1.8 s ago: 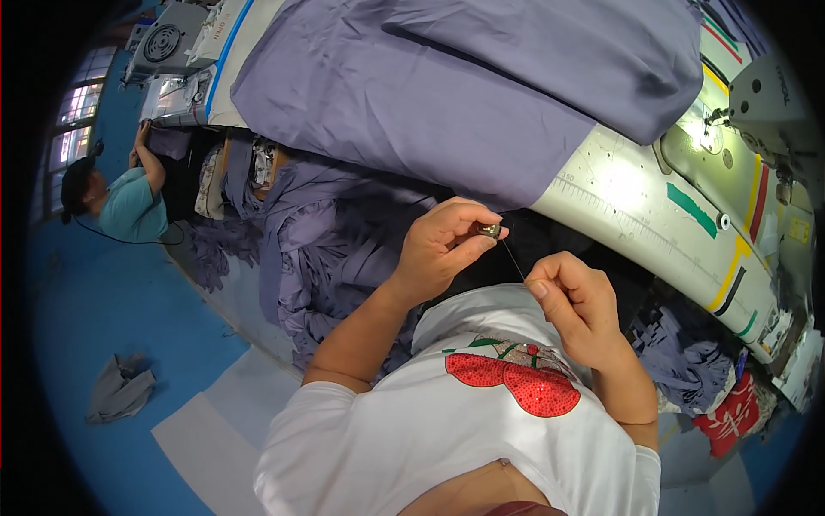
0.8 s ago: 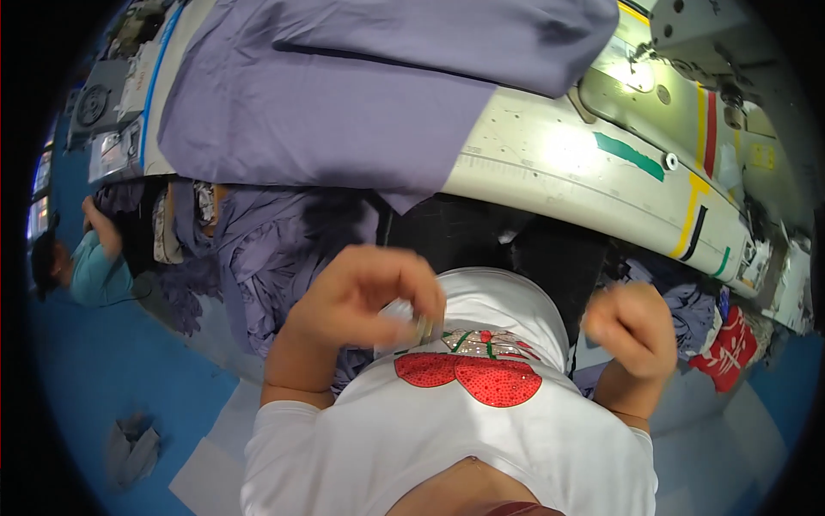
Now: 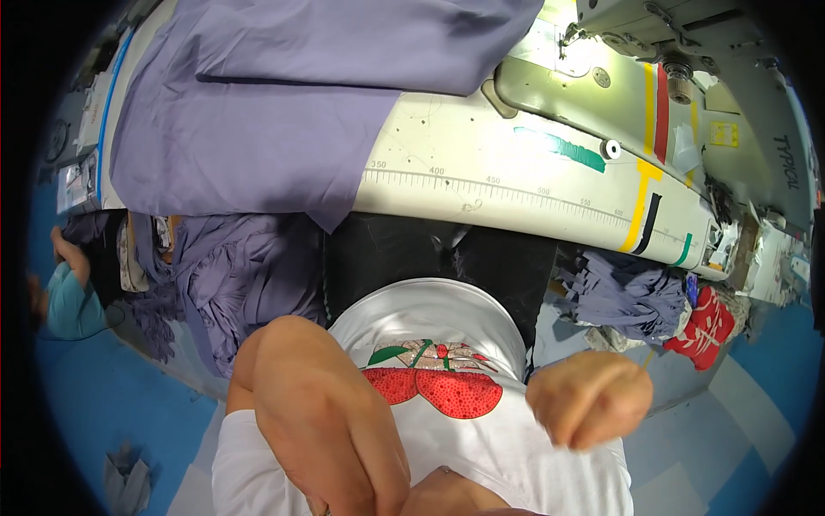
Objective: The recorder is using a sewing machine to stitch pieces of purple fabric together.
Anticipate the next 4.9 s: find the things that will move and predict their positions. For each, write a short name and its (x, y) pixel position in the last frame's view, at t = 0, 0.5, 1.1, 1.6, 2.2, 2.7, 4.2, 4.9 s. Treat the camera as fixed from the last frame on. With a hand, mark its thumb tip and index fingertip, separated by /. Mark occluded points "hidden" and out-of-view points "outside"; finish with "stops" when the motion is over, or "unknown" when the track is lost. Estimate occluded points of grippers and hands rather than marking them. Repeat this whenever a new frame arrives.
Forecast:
small metal bobbin: (611, 150) (610, 149) (683, 191) (680, 192) (692, 202) hidden hidden hidden
right hand: (588, 449)/(573, 453) (607, 165)/(619, 150) (673, 208)/(677, 184) (671, 208)/(676, 184) (682, 214)/(688, 193) unknown

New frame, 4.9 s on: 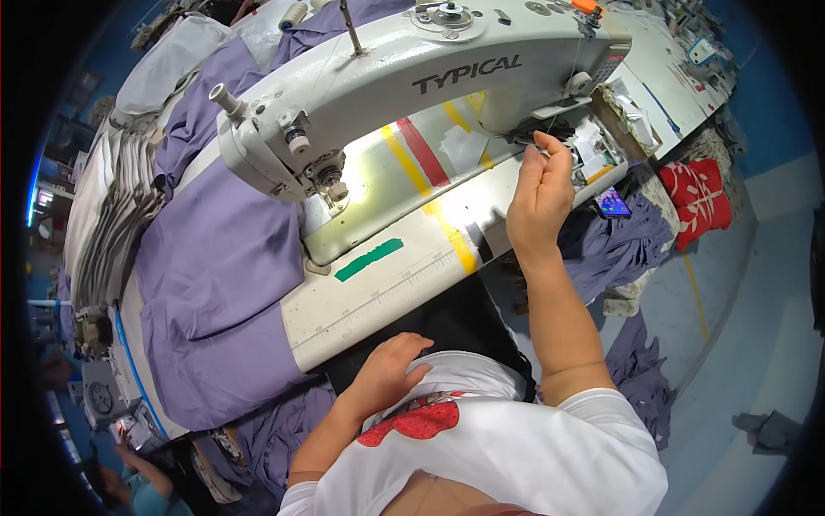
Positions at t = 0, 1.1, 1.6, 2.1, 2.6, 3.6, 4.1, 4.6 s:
right hand: (532, 150)/(536, 138) outside (469, 1)/outside outside outside outside outside (465, 19)/(486, 22)

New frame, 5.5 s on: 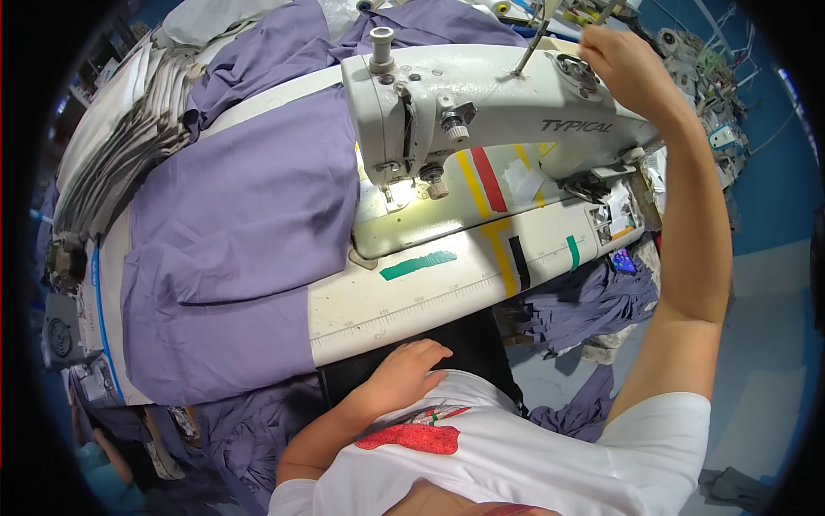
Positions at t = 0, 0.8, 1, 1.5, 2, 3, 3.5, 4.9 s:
large purple fabric piece: (239, 245) (239, 245) (239, 245) (239, 245) (239, 245) (258, 279) (262, 269) (291, 248)
left hand: (443, 375)/(448, 355) (446, 374)/(449, 354) (445, 372)/(448, 353) (438, 369)/(442, 350) (426, 379)/(428, 358) (344, 181)/(338, 140) (368, 240)/(358, 185) (397, 301)/(408, 250)
right hand: (585, 55)/(600, 59) (589, 60)/(600, 62) (593, 67)/(605, 68) (586, 62)/(600, 69) (587, 62)/(590, 55) (388, 288)/(373, 285) (392, 329)/(381, 300) (428, 335)/(421, 312)

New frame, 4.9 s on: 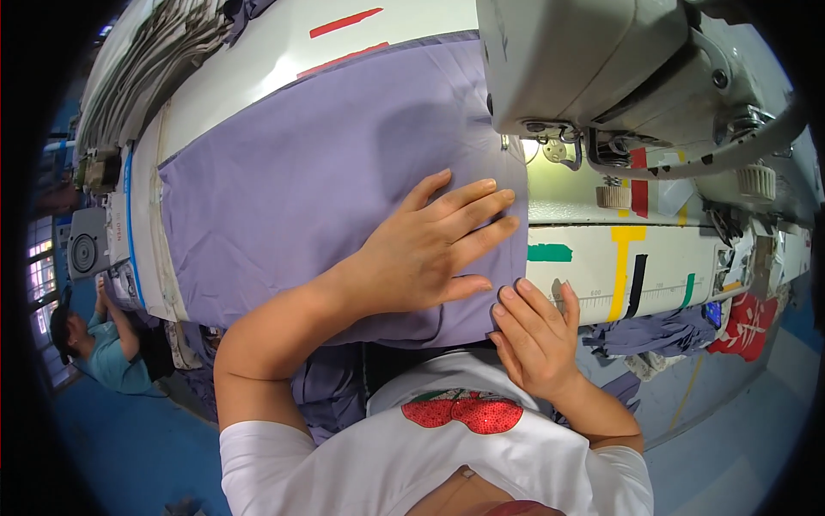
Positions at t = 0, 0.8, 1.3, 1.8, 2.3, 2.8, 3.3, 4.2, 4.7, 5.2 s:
large purple fabric piece: (342, 187) (336, 197) (337, 198) (366, 236) (365, 210) (360, 182) (352, 187) (354, 177) (342, 229) (345, 204)
left hand: (475, 285)/(511, 226) (453, 277)/(479, 223) (196, 274)/(185, 275) (177, 251)/(177, 253) (176, 215)/(169, 218) (176, 169)/(167, 167) (254, 153)/(223, 122) (313, 103)/(288, 68) (458, 348)/(479, 316) (477, 356)/(502, 326)
right hand: (498, 336)/(500, 310) (502, 354)/(504, 336) (458, 364)/(449, 333) (487, 421)/(482, 397) (477, 392)/(470, 383) (472, 385)/(466, 371) (467, 385)/(461, 373) (479, 359)/(468, 371) (490, 370)/(478, 362) (509, 346)/(510, 326)

